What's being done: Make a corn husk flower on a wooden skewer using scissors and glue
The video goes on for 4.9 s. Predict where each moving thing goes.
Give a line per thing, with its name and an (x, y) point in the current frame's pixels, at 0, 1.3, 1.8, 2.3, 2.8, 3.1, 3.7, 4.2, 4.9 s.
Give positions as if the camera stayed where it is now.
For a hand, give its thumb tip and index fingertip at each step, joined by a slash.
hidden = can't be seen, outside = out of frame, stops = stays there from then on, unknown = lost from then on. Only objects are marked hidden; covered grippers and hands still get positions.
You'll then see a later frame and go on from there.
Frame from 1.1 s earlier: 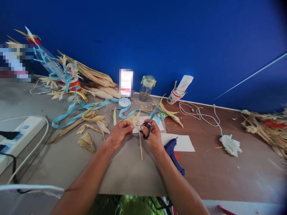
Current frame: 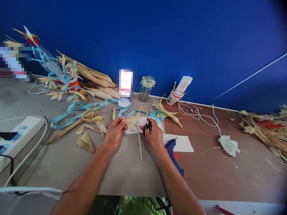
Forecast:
wooden skewer: (140, 143) (140, 143) (140, 143) (140, 143) (140, 143) (141, 148) (156, 146) (148, 143) (142, 138)
left hand: (127, 119)/(125, 123) (127, 120)/(125, 123) (134, 124)/(133, 123) (132, 125)/(131, 128) (130, 123)/(129, 125) stops
right hand: (143, 126)/(147, 119) (141, 125)/(138, 123) (140, 127)/(141, 129) (142, 126)/(143, 129) (139, 131)/(141, 129) (142, 130)/(143, 130) (149, 133)/(148, 130) (144, 130)/(140, 127) (137, 128)/(137, 136)

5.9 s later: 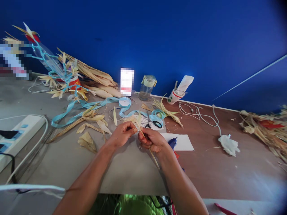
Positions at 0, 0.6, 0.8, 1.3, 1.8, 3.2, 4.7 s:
wooden skewer: (148, 148) (155, 148) (150, 144) (148, 145) (149, 147) stops
left hand: (138, 129)/(134, 133) (134, 124)/(130, 128) (137, 125)/(133, 130) (139, 128)/(135, 132) (138, 129)/(135, 133) (138, 127)/(134, 131) (135, 124)/(132, 128)
right hand: (140, 126)/(141, 137) (149, 121)/(146, 131) (141, 122)/(137, 133) (137, 124)/(138, 136) (140, 126)/(141, 138) (138, 123)/(140, 136) (140, 122)/(137, 131)

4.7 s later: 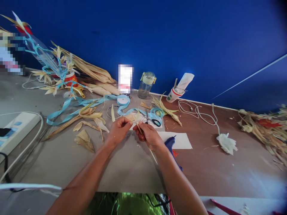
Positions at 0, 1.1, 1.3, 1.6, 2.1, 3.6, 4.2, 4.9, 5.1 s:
wooden skewer: (148, 145) (152, 138) (151, 134) (156, 141) (157, 137) (129, 140) (133, 138) stops
pointed pale corn husk piece: (136, 118) (136, 118) (136, 118) (136, 118) (136, 118) (113, 111) (129, 118) (125, 114) (122, 113)
left hand: (133, 122)/(130, 126) (120, 115)/(119, 118) (118, 117)/(119, 113) (125, 119)/(127, 120) (121, 113)/(123, 118) (124, 117)/(123, 113) (137, 127)/(134, 119) (131, 122)/(128, 120) (127, 119)/(126, 120)
right hand: (138, 120)/(135, 129) (147, 121)/(146, 121) (142, 125)/(142, 123) (140, 125)/(139, 125) (141, 123)/(140, 124) (134, 139)/(128, 140) (135, 125)/(134, 126) (167, 114)/(165, 119) (155, 116)/(154, 118)

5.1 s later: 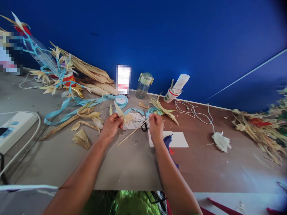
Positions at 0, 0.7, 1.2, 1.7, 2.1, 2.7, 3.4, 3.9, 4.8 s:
black-handled scissors: (145, 122) (144, 122) (146, 120) (146, 120) (146, 120) (146, 120) (144, 118) (144, 122) (145, 115)
pointed pale corn husk piece: (120, 112) (122, 113) (121, 113) (117, 111) (114, 110) (117, 111) (117, 111) stops
right hand: (152, 115)/(151, 117) (145, 125)/(145, 120) (145, 122)/(143, 118) (132, 130)/(133, 132) (136, 124)/(135, 123) (141, 124)/(140, 121) (144, 120)/(141, 121) (150, 123)/(150, 121) (155, 117)/(153, 114)

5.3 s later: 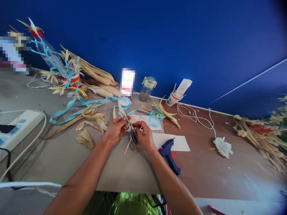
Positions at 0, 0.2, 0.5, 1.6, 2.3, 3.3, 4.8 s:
black-handled scissors: (132, 130) (132, 129) (133, 129) (150, 122) (150, 128) (141, 126) (149, 120)
pointed pale corn husk piece: (123, 112) (122, 113) (121, 114) (133, 115) (134, 119) (130, 112) (138, 119)
left hand: (129, 119)/(130, 118) (130, 119)/(130, 119) (129, 120)/(130, 118) (133, 122)/(131, 117) (132, 120)/(128, 120) (128, 118)/(124, 120) (138, 125)/(136, 125)
right hand: (136, 129)/(134, 126) (135, 129)/(134, 126) (136, 128)/(132, 124) (148, 123)/(146, 123) (154, 126)/(142, 122) (138, 130)/(137, 125) (143, 122)/(147, 117)

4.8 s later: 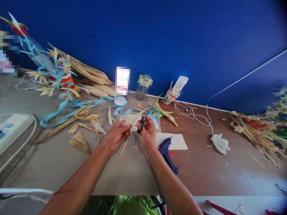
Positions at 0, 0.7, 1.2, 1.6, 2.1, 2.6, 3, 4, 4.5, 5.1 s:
black-handled scissors: (144, 120) (131, 130) (130, 130) (129, 129) (129, 129) (129, 130) (127, 131) (124, 133) stops
pointed pale corn husk piece: (134, 119) (126, 115) (127, 115) (127, 116) (126, 117) (122, 118) (117, 117) (114, 114) (116, 114) (117, 115)
left hand: (133, 126)/(131, 125) (125, 121)/(121, 122) (126, 122)/(123, 125) (127, 122)/(123, 125) (126, 122)/(123, 125) (124, 120)/(120, 123) (121, 117)/(117, 121) (118, 115)/(118, 113) (119, 116)/(119, 109) (119, 116)/(119, 109)
right hand: (138, 123)/(143, 117) (127, 136)/(127, 129) (126, 135)/(126, 130) (125, 134)/(125, 130) (125, 135)/(125, 130) (125, 135)/(125, 130) (124, 137)/(123, 132) (123, 139)/(121, 133) stops

